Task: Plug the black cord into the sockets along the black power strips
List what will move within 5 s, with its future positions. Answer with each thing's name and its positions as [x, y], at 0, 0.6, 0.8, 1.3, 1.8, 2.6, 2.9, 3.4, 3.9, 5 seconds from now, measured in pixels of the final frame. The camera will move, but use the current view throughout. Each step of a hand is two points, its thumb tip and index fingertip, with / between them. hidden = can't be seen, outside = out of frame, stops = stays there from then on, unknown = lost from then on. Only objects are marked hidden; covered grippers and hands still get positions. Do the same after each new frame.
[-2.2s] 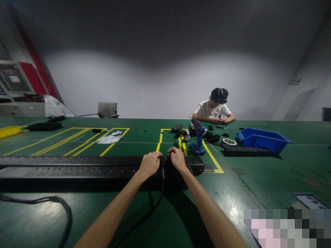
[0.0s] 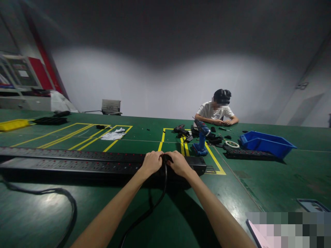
black power cord with plug: [165, 158] [165, 158] [165, 158] [165, 158] [166, 158] [158, 199] [159, 203] stops
left hand: [161, 156]/[163, 155] [161, 157]/[163, 155] [161, 157]/[163, 155] [161, 156]/[163, 155] [162, 157]/[164, 155] [162, 156]/[164, 156] [162, 155]/[164, 155] [165, 155]/[163, 156] [164, 155]/[163, 156] [157, 155]/[156, 156]
right hand: [168, 161]/[164, 154] [169, 161]/[164, 155] [169, 160]/[165, 154] [169, 160]/[165, 154] [169, 160]/[165, 153] [166, 205]/[153, 198] [177, 157]/[173, 154] [201, 148]/[195, 150] [199, 148]/[194, 149] [191, 149]/[187, 150]

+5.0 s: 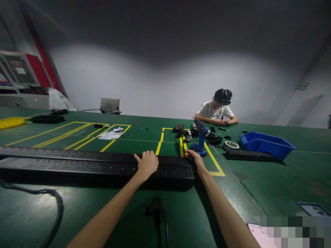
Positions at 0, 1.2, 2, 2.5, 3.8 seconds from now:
black power cord with plug: [156, 205] [156, 205] [156, 207] [165, 165] [160, 157]
left hand: [155, 155]/[154, 156] [155, 156]/[155, 157] [157, 216]/[167, 197] [166, 170]/[175, 164] [166, 158]/[167, 152]
right hand: [190, 150]/[186, 151] [189, 151]/[187, 151] [202, 150]/[197, 149] stops

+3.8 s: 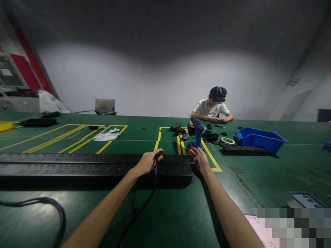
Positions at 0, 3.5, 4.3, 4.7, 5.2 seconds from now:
left hand: [163, 156]/[164, 151] [168, 145]/[165, 146] [162, 150]/[161, 155] stops
right hand: [198, 146]/[193, 147] [158, 150]/[159, 147] [175, 150]/[175, 152] [177, 151]/[178, 155] [177, 151]/[178, 155]

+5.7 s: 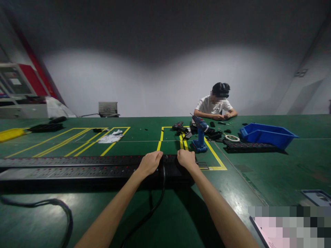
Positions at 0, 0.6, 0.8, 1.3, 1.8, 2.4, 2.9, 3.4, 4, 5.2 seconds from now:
right hand: [179, 151]/[180, 155] [169, 160]/[166, 152] [165, 165]/[162, 153] [163, 161]/[163, 155] [166, 156]/[162, 155] [166, 165]/[162, 155] [164, 162]/[162, 154] [165, 159]/[163, 155] stops

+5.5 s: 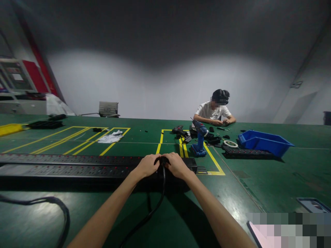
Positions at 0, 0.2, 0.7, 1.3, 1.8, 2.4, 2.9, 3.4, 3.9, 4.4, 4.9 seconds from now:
black power cord with plug: [163, 161] [164, 161] [172, 153] [170, 155] [174, 162] [181, 161] [191, 166] [190, 169] [190, 169] [189, 169] [190, 172]
right hand: [166, 164]/[162, 157] [166, 162]/[163, 157] [170, 155]/[167, 149] [169, 161]/[167, 148] [178, 163]/[171, 156] [186, 163]/[177, 157] [187, 162]/[185, 160] [190, 167]/[183, 162] [187, 169]/[186, 163] [183, 166]/[183, 162] [180, 169]/[185, 164]

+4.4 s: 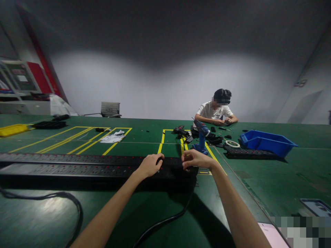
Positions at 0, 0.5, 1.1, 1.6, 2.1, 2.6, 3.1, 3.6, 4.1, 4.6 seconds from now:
black power cord with plug: [190, 169] [192, 172] [193, 174] [193, 174] [193, 174] [193, 174] [193, 174] [171, 163] [158, 155] [159, 158]
left hand: [162, 160]/[165, 158] [162, 160]/[165, 158] [164, 159]/[164, 154] [162, 158]/[162, 156] [160, 158]/[160, 156] [158, 156]/[163, 154] [202, 202]/[207, 199] [178, 159]/[182, 153] [166, 155]/[166, 152] [164, 158]/[166, 153]
right hand: [184, 166]/[184, 162] [182, 169]/[187, 164] [197, 148]/[193, 153] [190, 147]/[185, 153] [184, 150]/[180, 153] [191, 149]/[187, 151] [194, 149]/[190, 150] stops

